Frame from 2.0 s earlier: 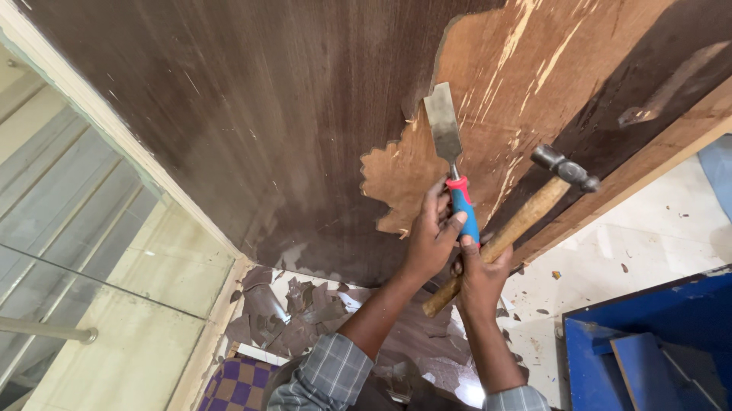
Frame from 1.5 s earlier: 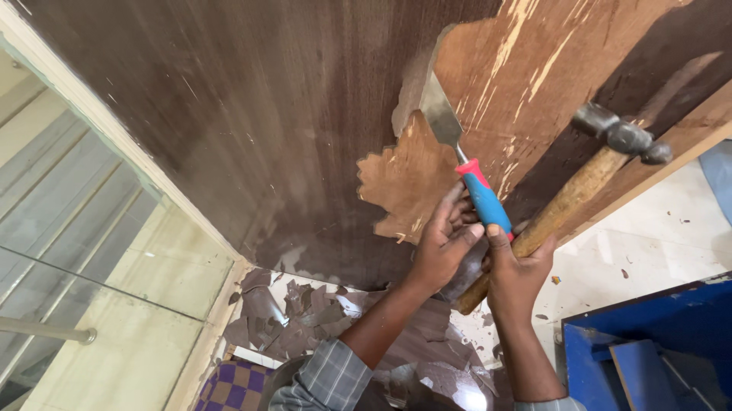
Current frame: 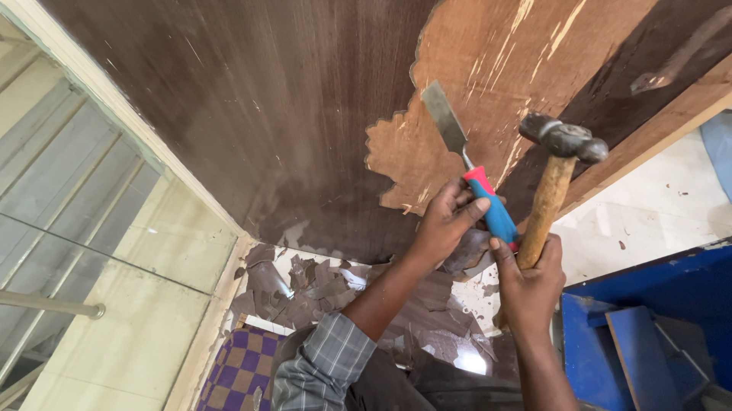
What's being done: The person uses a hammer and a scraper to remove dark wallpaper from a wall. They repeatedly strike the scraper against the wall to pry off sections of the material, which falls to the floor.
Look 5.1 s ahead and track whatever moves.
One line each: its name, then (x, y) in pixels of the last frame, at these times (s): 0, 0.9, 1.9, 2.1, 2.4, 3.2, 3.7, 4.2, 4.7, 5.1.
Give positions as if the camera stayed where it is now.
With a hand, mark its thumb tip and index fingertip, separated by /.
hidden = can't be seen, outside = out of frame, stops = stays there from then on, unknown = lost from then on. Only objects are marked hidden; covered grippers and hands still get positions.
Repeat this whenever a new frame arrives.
chisel with blue and pink handle: (474, 174) (475, 162) (499, 139) (505, 124) (514, 114) (515, 110) (467, 102) (497, 134) (503, 125) (507, 123)
ball-peen hammer with wooden handle: (544, 210) (574, 316) (592, 313) (619, 327) (608, 280) (615, 274) (593, 266) (645, 307) (648, 312) (693, 334)
left hand: (483, 201)/(485, 179) (490, 183)/(489, 144) (505, 149)/(517, 122) (515, 133)/(524, 113) (527, 115)/(541, 109) (529, 110)/(535, 105) (477, 90)/(484, 89) (506, 135)/(507, 129) (516, 118)/(516, 120) (516, 116)/(522, 117)
right hand: (494, 239)/(524, 242) (527, 321)/(528, 328) (541, 334)/(539, 326) (555, 338)/(556, 331) (557, 311)/(557, 306) (569, 294)/(571, 301) (562, 285)/(559, 293) (593, 319)/(588, 323) (599, 323)/(594, 323) (629, 339)/(625, 341)

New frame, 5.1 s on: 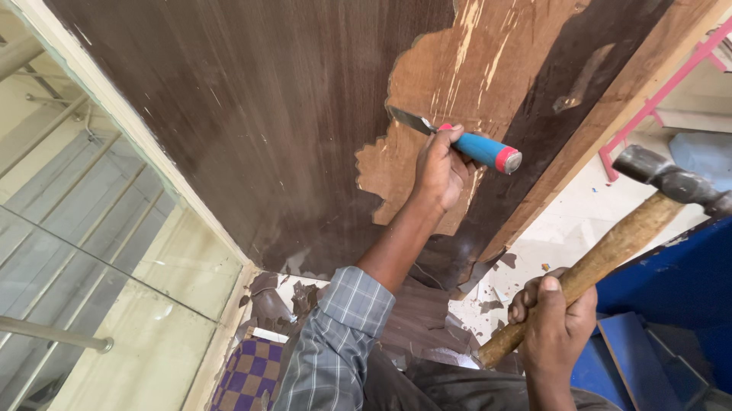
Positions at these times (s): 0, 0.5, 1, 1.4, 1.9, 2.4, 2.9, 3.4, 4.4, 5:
chisel with blue and pink handle: (450, 135) (448, 128) (448, 128) (446, 125) (448, 126) (451, 127) (403, 164) (438, 132) (439, 126) (434, 126)
ball-peen hammer with wooden handle: (592, 265) (531, 242) (541, 241) (547, 234) (590, 230) (603, 235) (566, 242) (547, 253) (605, 253) (549, 234)
left hand: (454, 129)/(460, 130) (457, 124)/(462, 124) (457, 120)/(463, 121) (455, 118)/(460, 119) (455, 118)/(455, 119) (459, 120)/(460, 120) (407, 159)/(408, 158) (444, 125)/(451, 125) (442, 114)/(451, 118) (437, 114)/(446, 116)
right hand: (551, 277)/(550, 282) (503, 271)/(507, 275) (515, 265)/(517, 270) (523, 253)/(524, 259) (554, 248)/(554, 254) (561, 241)/(564, 249) (533, 261)/(534, 266) (519, 272)/(519, 275) (557, 272)/(558, 276) (513, 262)/(518, 266)

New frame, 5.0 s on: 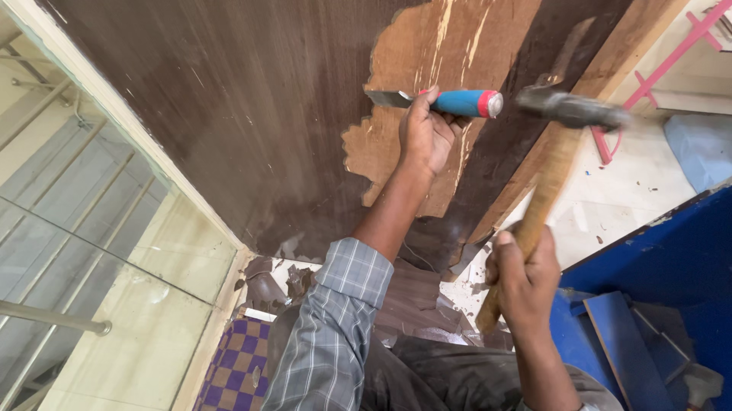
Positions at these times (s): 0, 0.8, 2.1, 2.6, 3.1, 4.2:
chisel with blue and pink handle: (429, 100) (428, 103) (406, 127) (426, 105) stops
ball-peen hammer with wooden handle: (540, 205) (601, 231) (600, 219) (585, 213) (551, 212) (560, 195)
left hand: (431, 88)/(440, 91) (430, 92)/(440, 97) (406, 118)/(415, 117) (427, 93)/(438, 95) stops
right hand: (504, 234)/(509, 238) (545, 248)/(548, 250) (546, 233)/(553, 234) (540, 233)/(542, 237) (505, 233)/(510, 236) (521, 219)/(524, 225)

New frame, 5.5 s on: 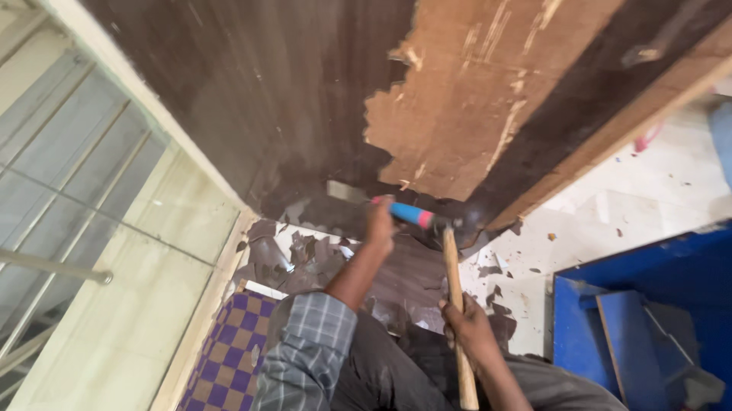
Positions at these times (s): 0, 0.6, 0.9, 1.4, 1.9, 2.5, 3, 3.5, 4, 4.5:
chisel with blue and pink handle: (381, 203) (442, 238) (459, 251) (472, 252) (447, 262) (424, 213) (416, 188) (414, 176) (411, 173) (417, 171)
ball-peen hammer with wooden handle: (456, 297) (468, 316) (468, 313) (492, 310) (493, 287) (470, 275) (499, 267) (500, 272) (512, 271) (539, 285)
left hand: (388, 197)/(393, 200) (455, 243)/(449, 239) (469, 259)/(466, 246) (459, 251)/(470, 238) (446, 267)/(452, 257) (452, 229)/(437, 216) (438, 192)/(427, 184) (434, 183)/(426, 171) (427, 173)/(422, 166) (427, 176)/(426, 165)
right hand: (441, 303)/(446, 307) (463, 292)/(458, 293) (456, 296)/(453, 296) (473, 299)/(474, 310) (467, 297)/(480, 286) (463, 296)/(460, 305) (474, 297)/(474, 303) (466, 304)/(470, 309) (463, 294)/(464, 305) (476, 289)/(471, 298)

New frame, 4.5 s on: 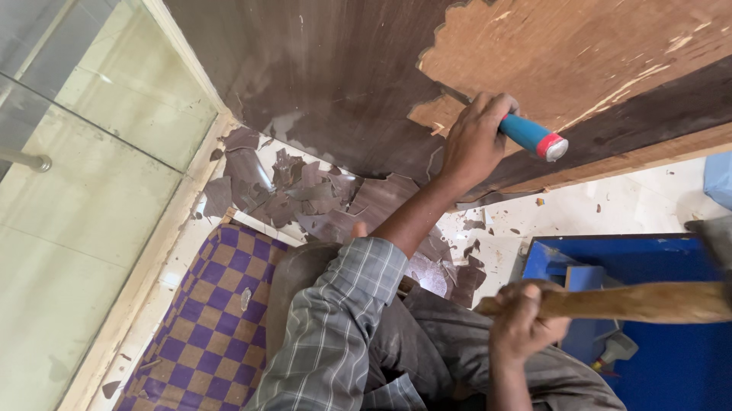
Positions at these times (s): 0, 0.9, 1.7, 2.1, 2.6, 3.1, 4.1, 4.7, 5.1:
chisel with blue and pink handle: (494, 118) (491, 116) (464, 116) (488, 135) (492, 135) (491, 129) (464, 124) (486, 132) (488, 129)
ball-peen hammer with wooden handle: (623, 303) (634, 288) (529, 236) (552, 254) (563, 261) (581, 275) (531, 255) (573, 271) (610, 304)
left hand: (504, 127)/(513, 113) (501, 132)/(511, 113) (471, 124)/(476, 103) (499, 156)/(507, 137) (499, 148)/(512, 134) (502, 143)/(510, 127) (470, 132)/(480, 114) (498, 146)/(505, 129) (501, 141)/(504, 125)
right hand: (535, 283)/(522, 290) (549, 290)/(542, 297) (495, 272)/(498, 278) (506, 286)/(507, 291) (513, 287)/(515, 290) (526, 298)/(527, 302) (493, 288)/(494, 289) (513, 296)/(513, 298) (529, 304)/(523, 308)

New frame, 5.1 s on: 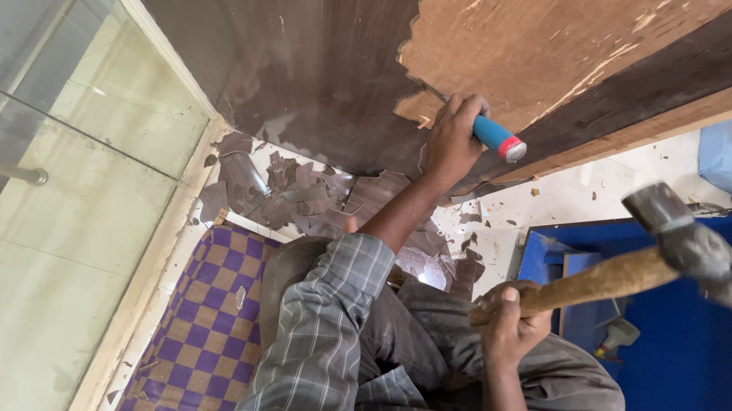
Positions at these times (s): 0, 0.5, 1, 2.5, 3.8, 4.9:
chisel with blue and pink handle: (468, 120) (467, 116) (448, 113) (468, 121) (466, 116) (466, 114)
ball-peen hammer with wooden handle: (589, 284) (528, 239) (509, 224) (563, 256) (583, 275) (525, 232)
left hand: (481, 132)/(483, 115) (476, 126)/(484, 112) (457, 123)/(461, 105) (483, 131)/(485, 118) (486, 126)/(483, 113) (483, 124)/(487, 110)
right hand: (512, 288)/(508, 292) (491, 270)/(494, 277) (481, 266)/(483, 275) (504, 283)/(505, 286) (512, 285)/(504, 295) (486, 267)/(490, 272)

